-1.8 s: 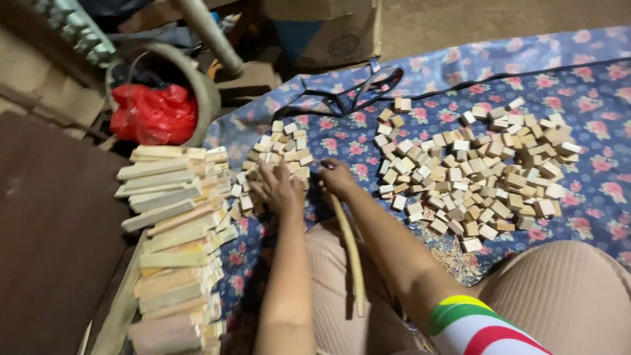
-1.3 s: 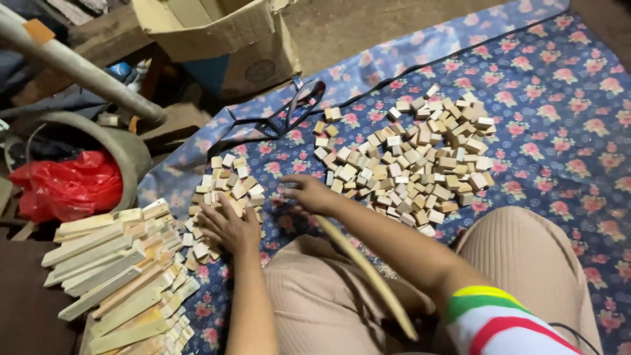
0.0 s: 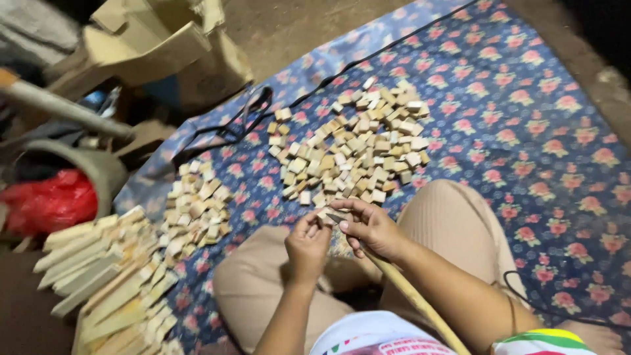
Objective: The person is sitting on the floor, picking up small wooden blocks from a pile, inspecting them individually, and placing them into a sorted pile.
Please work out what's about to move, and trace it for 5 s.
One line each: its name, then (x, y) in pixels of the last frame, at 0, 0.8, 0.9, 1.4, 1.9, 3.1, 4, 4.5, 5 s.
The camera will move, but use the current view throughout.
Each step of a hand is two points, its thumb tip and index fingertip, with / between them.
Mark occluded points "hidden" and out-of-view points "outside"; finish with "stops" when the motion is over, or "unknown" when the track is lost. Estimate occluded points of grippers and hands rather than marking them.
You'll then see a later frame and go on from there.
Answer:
carving knife with long wooden handle: (406, 289) (403, 343) (399, 343) (395, 341) (400, 327) (393, 341) (392, 343) (395, 347) (400, 348)
small pale wooden block: (324, 215) (308, 285) (303, 278) (302, 275) (303, 278) (310, 274) (305, 274) (310, 267) (315, 279)
left hand: (332, 227)/(320, 209) (318, 295)/(304, 287) (313, 288)/(300, 274) (309, 287)/(298, 276) (307, 288)/(302, 269) (312, 284)/(306, 275) (308, 283)/(303, 263) (310, 283)/(305, 262) (322, 294)/(313, 276)
right hand: (342, 227)/(334, 205) (326, 274)/(315, 265) (326, 278)/(312, 256) (322, 281)/(308, 266) (341, 262)/(328, 244) (332, 284)/(316, 268) (326, 287)/(313, 265) (325, 292)/(314, 262) (330, 287)/(315, 271)

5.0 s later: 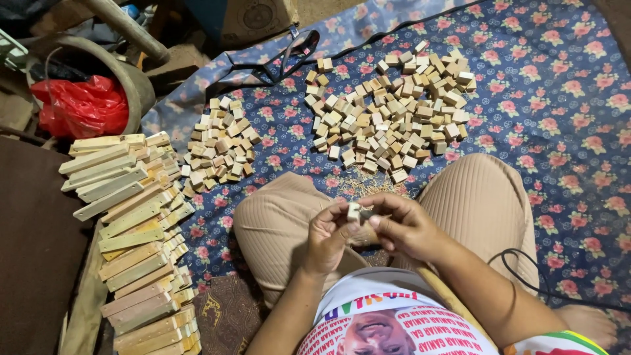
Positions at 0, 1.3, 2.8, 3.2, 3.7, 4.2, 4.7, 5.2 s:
carving knife with long wooden handle: (434, 283) (428, 278) (436, 268) (433, 275) (433, 277) (434, 272) (424, 278) (423, 277)
small pale wooden block: (354, 212) (348, 206) (342, 198) (345, 202) (348, 203) (342, 203) (343, 206) (349, 208)
left hand: (358, 227)/(352, 209) (354, 214)/(352, 203) (339, 209)/(343, 195) (351, 211)/(341, 190) (351, 214)/(345, 199) (355, 211)/(338, 195) (350, 214)/(337, 198) (354, 220)/(347, 204)
right hand: (373, 219)/(360, 202) (370, 221)/(357, 199) (388, 197)/(377, 181) (375, 211)/(364, 191) (374, 213)/(365, 201) (380, 203)/(370, 182) (360, 225)/(349, 199) (362, 222)/(352, 201)

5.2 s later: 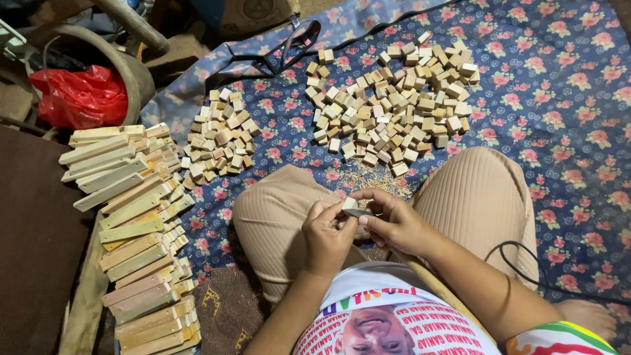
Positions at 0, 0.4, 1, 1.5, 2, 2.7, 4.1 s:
right hand: (364, 219)/(353, 197) (365, 216)/(354, 199) (379, 209)/(367, 187) (370, 217)/(357, 198) (372, 218)/(360, 198) (379, 208)/(368, 192) (374, 206)/(363, 193)

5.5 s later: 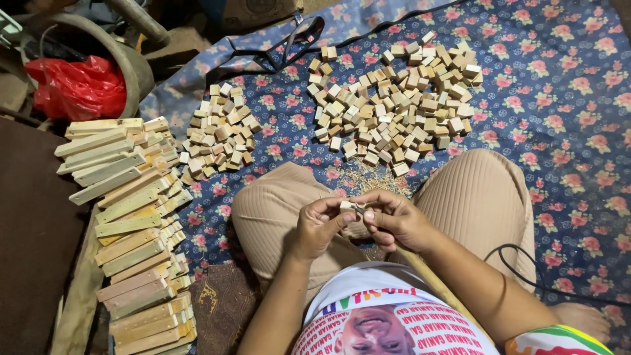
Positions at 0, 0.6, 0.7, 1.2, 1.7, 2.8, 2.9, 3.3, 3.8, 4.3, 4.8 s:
carving knife with long wooden handle: (425, 273) (428, 272) (424, 273) (423, 262) (355, 212) (388, 197) (411, 196) (441, 180) (434, 191) (430, 257) (435, 275)
small pale wooden block: (347, 205) (343, 205) (344, 205) (344, 204) (280, 155) hidden hidden hidden hidden hidden hidden
small pinkish wooden block: hidden hidden hidden hidden hidden hidden hidden hidden (359, 113) (354, 180) (359, 194)
left hand: (353, 215)/(350, 202) (347, 214)/(345, 197) (347, 215)/(342, 196) (342, 213)/(340, 198) (282, 163)/(278, 156) (261, 127)/(237, 109) (293, 117)/(273, 95) (359, 94)/(351, 83) (369, 118)/(357, 108) (361, 193)/(352, 173) (366, 203)/(358, 186)
right hand: (368, 214)/(356, 199) (372, 209)/(360, 187) (369, 212)/(357, 194) (371, 194)/(360, 178) (287, 151)/(285, 147) (330, 137)/(322, 131) (366, 132)/(360, 124) (417, 105)/(410, 96) (401, 113)/(394, 106) (371, 197)/(362, 174) (372, 211)/(362, 187)

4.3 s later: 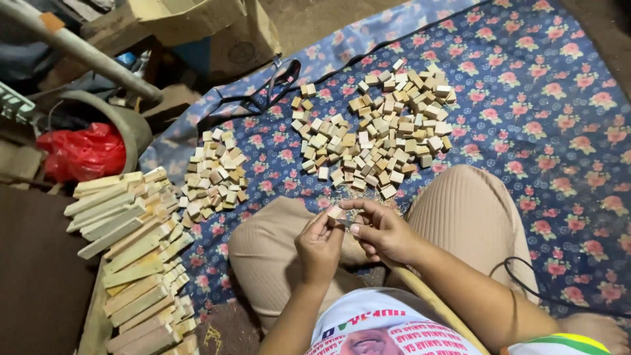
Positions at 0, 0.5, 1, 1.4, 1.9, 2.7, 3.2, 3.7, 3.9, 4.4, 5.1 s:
carving knife with long wooden handle: (415, 284) (420, 303) (421, 307) (427, 303) (426, 299) (414, 309) (419, 306) (420, 301) (413, 303) (412, 304) (421, 302)
small pinkish wooden block: (336, 213) (338, 228) (339, 230) (340, 235) (339, 235) (336, 235) (338, 234) (341, 232) (334, 229) (341, 233) (342, 236)
left hand: (344, 225)/(333, 206) (346, 235)/(336, 220) (344, 241)/(336, 227) (348, 244)/(337, 229) (346, 241)/(334, 228) (340, 245)/(333, 231) (342, 242)/(336, 229) (339, 241)/(335, 228) (338, 241)/(335, 227) (343, 247)/(337, 229) (345, 248)/(340, 232)
right hand: (352, 229)/(343, 206) (353, 243)/(342, 219) (355, 248)/(343, 224) (363, 235)/(352, 225) (363, 229)/(352, 219) (355, 254)/(343, 230) (360, 242)/(347, 228) (364, 236)/(352, 218) (358, 245)/(346, 224) (355, 249)/(343, 223) (360, 239)/(348, 228)

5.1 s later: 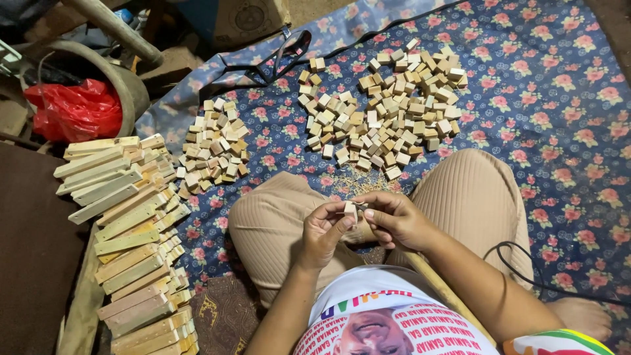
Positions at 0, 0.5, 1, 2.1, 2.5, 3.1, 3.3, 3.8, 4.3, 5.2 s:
left hand: (353, 220)/(348, 205) (351, 214)/(350, 202) (352, 221)/(345, 208) (346, 220)/(337, 214) (347, 219)/(341, 213) (350, 219)/(342, 217) (355, 218)/(346, 217) (349, 217)/(346, 208) stops
right hand: (369, 212)/(357, 200) (371, 210)/(358, 192) (361, 222)/(348, 203) (357, 222)/(347, 197) (356, 222)/(347, 198) (360, 215)/(349, 200) (367, 207)/(356, 195) (365, 224)/(352, 201) (363, 224)/(350, 203) (368, 212)/(356, 199)

